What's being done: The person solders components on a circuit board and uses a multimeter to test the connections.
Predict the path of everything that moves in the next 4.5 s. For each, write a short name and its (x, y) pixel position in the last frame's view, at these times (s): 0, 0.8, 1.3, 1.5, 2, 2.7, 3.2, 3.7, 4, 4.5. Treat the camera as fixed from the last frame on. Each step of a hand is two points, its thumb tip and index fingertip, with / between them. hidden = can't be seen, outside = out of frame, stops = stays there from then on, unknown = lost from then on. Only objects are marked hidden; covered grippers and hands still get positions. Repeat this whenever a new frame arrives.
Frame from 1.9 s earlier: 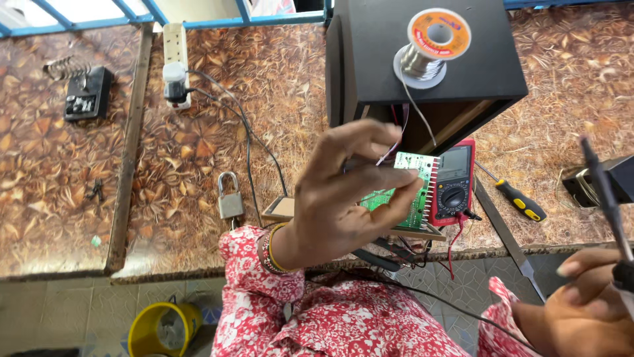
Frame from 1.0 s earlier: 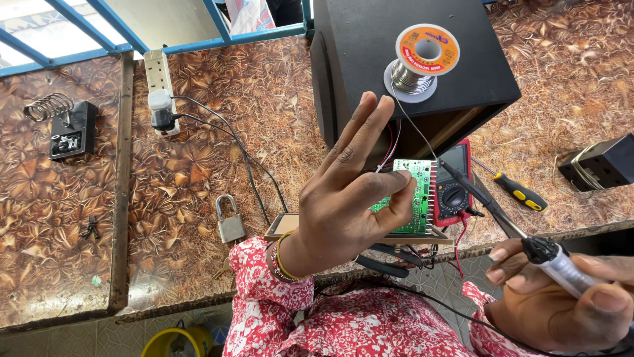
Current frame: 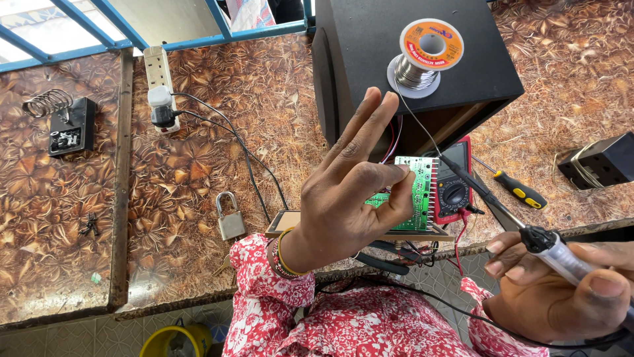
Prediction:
soldering iron: (539, 240) (540, 220) (542, 176) (536, 168) (543, 257) (494, 250) (480, 246) (482, 246) (479, 247) (476, 244)
left hand: (410, 168)/(396, 183) (400, 166)/(388, 176) (408, 169)/(396, 179) (422, 168)/(409, 178) (412, 161)/(401, 179) (410, 160)/(402, 173) stops
right hand: (616, 291)/(530, 282) (594, 237)/(565, 223) (565, 208)/(582, 194) (552, 202)/(566, 181) (574, 288)/(510, 284) (473, 278)/(468, 280) (463, 271)/(460, 276) stops

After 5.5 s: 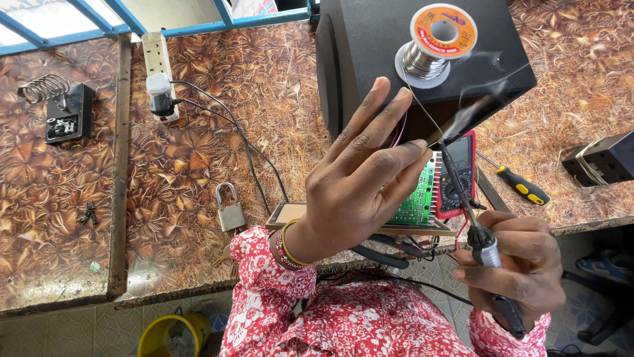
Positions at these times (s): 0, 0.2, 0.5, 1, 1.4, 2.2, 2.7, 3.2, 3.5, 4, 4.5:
soldering iron: (481, 239) (480, 240) (482, 239) (480, 237) (477, 236) (536, 244) (539, 241) (510, 215) (472, 195) (463, 197) (463, 197)
short thin wire piece: (435, 144) (441, 142) (446, 140) (447, 136) (447, 135) hidden hidden hidden hidden hidden hidden
left hand: (428, 153)/(420, 153) (429, 153)/(421, 153) (429, 154)/(424, 151) (431, 151)/(425, 140) (431, 149)/(424, 141) (440, 170)/(433, 162) (392, 203)/(384, 198) (400, 183)/(393, 191) (400, 180)/(391, 186) stops
right hand: (463, 269)/(460, 273) (461, 266)/(459, 273) (463, 267)/(461, 273) (465, 268)/(459, 270) (461, 265)/(457, 269) (508, 265)/(509, 277) (558, 280)/(543, 259) (546, 239)/(528, 223) (496, 206)/(500, 193) (482, 214)/(481, 200) (480, 210)/(478, 202)

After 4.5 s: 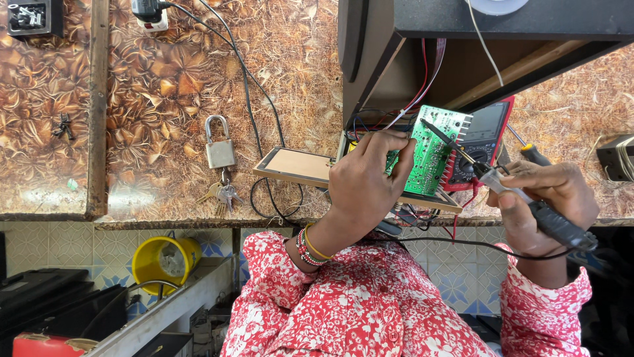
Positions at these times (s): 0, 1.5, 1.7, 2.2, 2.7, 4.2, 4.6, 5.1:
soldering iron: (484, 174) (476, 188) (482, 186) (499, 182) (487, 178) (486, 177) (494, 178) (495, 178)
right hand: (502, 192)/(500, 181) (497, 204)/(503, 196) (509, 200)/(508, 194) (536, 202)/(540, 192) (515, 195)/(492, 205) (512, 191)/(492, 209) (522, 195)/(514, 192) (528, 195)/(532, 187)

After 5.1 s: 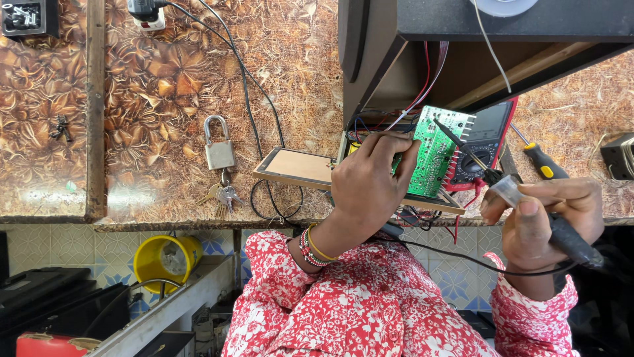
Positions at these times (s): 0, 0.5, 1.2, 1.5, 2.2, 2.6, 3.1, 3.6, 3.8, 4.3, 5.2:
soldering iron: (496, 180) (497, 181) (497, 182) (498, 182) (487, 188) (488, 187) (489, 186) (493, 187) (490, 186) (497, 179) (507, 190)
left hand: (418, 144)/(405, 148) (417, 143)/(405, 147) (424, 147)/(415, 148) (421, 147)/(419, 140) stops
right hand: (529, 198)/(533, 190) (530, 200)/(533, 190) (533, 201)/(538, 192) (534, 201)/(536, 190) (513, 202)/(490, 210) (517, 200)/(490, 211) (523, 201)/(524, 195) (530, 201)/(530, 196) (525, 199)/(524, 195) (542, 185)/(536, 187) (549, 203)/(549, 199)

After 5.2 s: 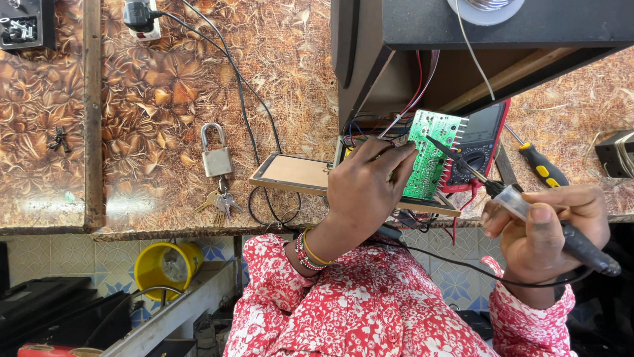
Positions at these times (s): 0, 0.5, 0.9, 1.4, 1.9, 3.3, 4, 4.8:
soldering iron: (498, 191) (499, 192) (500, 192) (458, 207) (455, 198) (459, 199) (478, 205) (450, 202)
left hand: (413, 152)/(414, 145) (412, 151)/(411, 144) (407, 146)/(406, 139) (399, 144)/(403, 138) (397, 149)/(400, 145) (419, 178)/(432, 164) (433, 215)/(443, 203) (417, 146)/(401, 153)
right hand: (539, 204)/(539, 199) (540, 205)/(540, 200) (545, 207)/(542, 202) (425, 230)/(434, 220) (422, 225)/(432, 215) (427, 230)/(434, 219) (438, 207)/(452, 225) (420, 209)/(425, 222)

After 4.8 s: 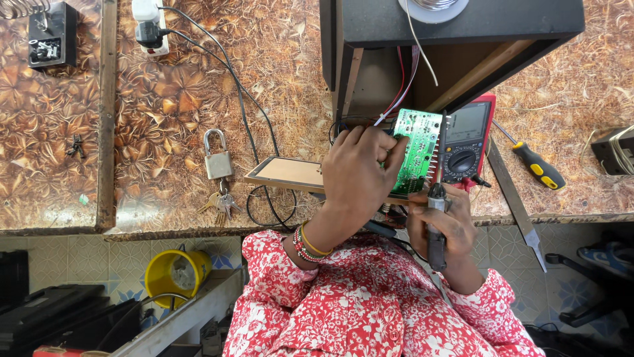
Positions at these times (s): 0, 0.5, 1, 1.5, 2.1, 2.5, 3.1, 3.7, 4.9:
soldering iron: (437, 193) (435, 192) (436, 191) (435, 190) (435, 190) (435, 191) (443, 195) (451, 187) (469, 198)
short thin wire piece: hidden hidden hidden hidden hidden hidden (395, 183) (408, 185) (425, 203)
left hand: (402, 139)/(387, 146) (398, 140)/(386, 144) (396, 146)/(387, 148) (392, 144)/(385, 150) (391, 145)/(384, 148) (391, 148)/(384, 152) (395, 166)/(399, 164) (389, 177)/(395, 171) (376, 174)/(396, 148)
right hand: (409, 201)/(413, 213) (407, 203)/(410, 212) (408, 202)/(410, 211) (407, 202)/(410, 212) (408, 201)/(410, 211) (408, 203)/(409, 211) (413, 211)/(420, 214) (403, 207)/(421, 213) (421, 220)/(440, 229)

